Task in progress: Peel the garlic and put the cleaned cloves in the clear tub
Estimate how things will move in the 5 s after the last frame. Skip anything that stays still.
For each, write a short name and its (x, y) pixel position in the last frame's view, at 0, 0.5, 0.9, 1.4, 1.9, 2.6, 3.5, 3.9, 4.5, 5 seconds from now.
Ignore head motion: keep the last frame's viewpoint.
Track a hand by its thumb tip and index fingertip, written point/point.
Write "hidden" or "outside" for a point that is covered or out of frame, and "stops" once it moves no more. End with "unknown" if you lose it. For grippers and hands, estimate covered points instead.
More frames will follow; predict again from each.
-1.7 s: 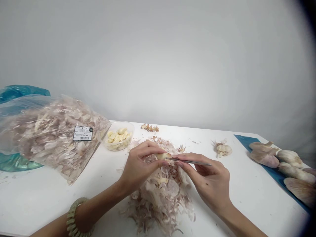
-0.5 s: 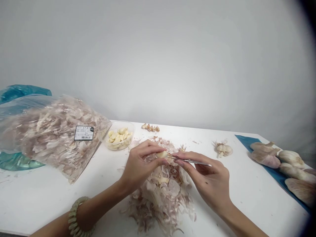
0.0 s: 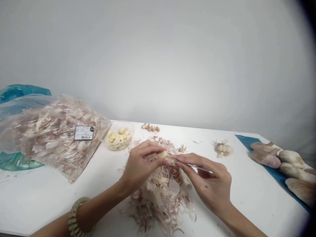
metal tweezers: (192, 165) (190, 166) (190, 166) (191, 161) (189, 163) (193, 161) (190, 166) (188, 169) (183, 172) (186, 169)
pale peeled garlic clove: (162, 154) (162, 153) (163, 155) (162, 154) (162, 155) (165, 154) (164, 152) (164, 151) (162, 149) (159, 147)
left hand: (168, 160)/(167, 151) (168, 160)/(164, 150) (170, 164)/(163, 151) (169, 162)/(163, 150) (169, 165)/(162, 151) (166, 151)/(164, 149) (162, 148)/(163, 145) (161, 147)/(162, 143) (160, 145)/(164, 146) (157, 144)/(160, 142)
right hand: (180, 165)/(177, 162) (180, 166)/(178, 161) (181, 166)/(178, 164) (181, 163)/(179, 159) (180, 165)/(177, 161) (183, 161)/(181, 158) (181, 166)/(178, 164) (180, 170)/(174, 167) (176, 173)/(170, 173) (178, 171)/(174, 167)

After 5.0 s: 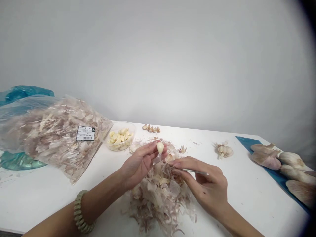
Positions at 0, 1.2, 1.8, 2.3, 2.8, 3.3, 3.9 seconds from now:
metal tweezers: (187, 169) (187, 175) (186, 177) (187, 172) (187, 163) (186, 164) (186, 167)
pale peeled garlic clove: (160, 147) (164, 152) (164, 152) (162, 150) stops
right hand: (179, 171)/(174, 167) (182, 172)/(174, 167) (180, 173)/(173, 169) (180, 169)/(173, 166) (180, 166)/(174, 159) stops

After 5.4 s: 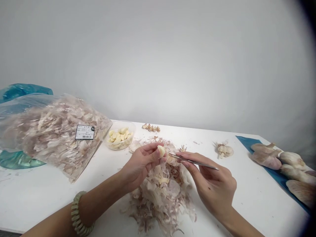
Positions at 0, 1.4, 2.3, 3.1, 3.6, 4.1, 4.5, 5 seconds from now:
metal tweezers: (194, 162) (195, 171) (197, 169) (194, 171) (190, 175) (192, 171) (192, 170) (192, 168)
pale peeled garlic clove: (161, 151) (164, 156) (165, 156) (163, 153) (161, 151) (163, 153) stops
left hand: (163, 149)/(163, 146) (169, 161)/(163, 153) (169, 163)/(164, 153) (165, 153)/(162, 149) (162, 147)/(161, 146) (164, 148)/(164, 148) (165, 150)/(164, 149) (165, 151)/(163, 150)
right hand: (185, 164)/(183, 157) (184, 170)/(184, 165) (186, 167)/(184, 163) (184, 169)/(182, 166) (182, 172)/(175, 171) (182, 168)/(180, 162) stops

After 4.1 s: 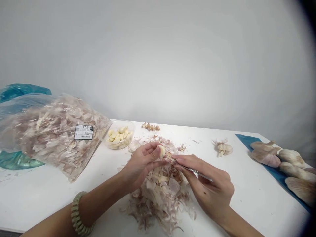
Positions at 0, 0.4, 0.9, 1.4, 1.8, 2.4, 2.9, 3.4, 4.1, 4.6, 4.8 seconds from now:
metal tweezers: (191, 169) (191, 168) (191, 166) (190, 168) (187, 173) (187, 173) (186, 171) (191, 164) (189, 150) (185, 150) (188, 150)
left hand: (163, 147)/(163, 147) (164, 149)/(163, 148) (164, 150)/(162, 149) (164, 149)/(162, 148) (162, 146)/(160, 149) (161, 144)/(162, 148) (162, 147)/(157, 152) (162, 147)/(159, 149) (160, 145)/(163, 146) (156, 144)/(160, 146) (156, 143)/(159, 150)
right hand: (181, 167)/(179, 161) (181, 167)/(179, 160) (182, 166)/(179, 160) (182, 167)/(178, 165) (180, 170)/(173, 170) (179, 171)/(172, 171) (178, 171)/(173, 171) (182, 165)/(180, 163) (182, 152)/(179, 148) (178, 153)/(178, 155) (181, 149)/(184, 157)

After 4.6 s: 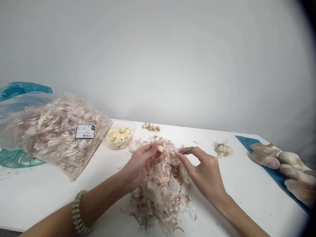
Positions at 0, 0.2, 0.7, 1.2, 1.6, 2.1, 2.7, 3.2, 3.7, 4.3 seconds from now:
metal tweezers: (186, 151) (189, 150) (183, 152) (177, 153) (179, 153) (178, 153) (182, 150) (182, 150) (182, 150) (186, 152)
pale peeled garlic clove: (160, 149) (160, 150) (162, 151) (167, 155) (169, 155) (169, 157) (168, 156) (168, 157) (154, 136) (172, 168)
left hand: (157, 144)/(161, 146) (158, 143)/(160, 150) (162, 147)/(165, 157) (168, 153)/(172, 161) (169, 153)/(171, 161) (169, 156)/(171, 159) (171, 157)/(171, 145) (173, 157)/(171, 143) (156, 137)/(154, 126) (175, 169)/(180, 149)
right hand: (179, 153)/(179, 156) (183, 150)/(185, 157) (178, 153)/(171, 153) (171, 156)/(167, 160) (172, 154)/(167, 155) (171, 155)/(168, 158) (177, 150)/(176, 162) (178, 149)/(177, 162) (177, 150)/(177, 162) (177, 152)/(175, 156)

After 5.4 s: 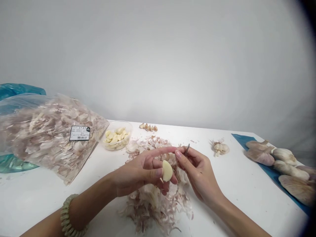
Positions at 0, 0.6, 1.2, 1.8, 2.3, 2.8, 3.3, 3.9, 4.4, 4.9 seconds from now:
metal tweezers: (186, 152) (195, 156) (195, 154) (186, 150) (188, 146) (189, 146) (188, 146) (185, 148) (180, 153) (181, 152)
pale peeled garlic clove: (167, 171) (167, 192) (165, 190) (114, 133) hidden hidden hidden hidden hidden hidden
garlic clove with brownish skin: (156, 128) (156, 128) (156, 128) (156, 128) (156, 128) hidden hidden (168, 146) (169, 151) (168, 151)
left hand: (168, 172)/(177, 147) (165, 187)/(184, 152) (164, 185)/(183, 154) (121, 128)/(119, 127) (128, 125)/(128, 123) unknown
right hand: (176, 153)/(174, 156) (181, 158)/(179, 159) (182, 155)/(178, 158) (177, 148)/(173, 152) (179, 145)/(174, 150) (182, 143)/(178, 154) (181, 144)/(178, 155) (171, 152)/(170, 144) (168, 154)/(164, 151) (172, 150)/(172, 164)

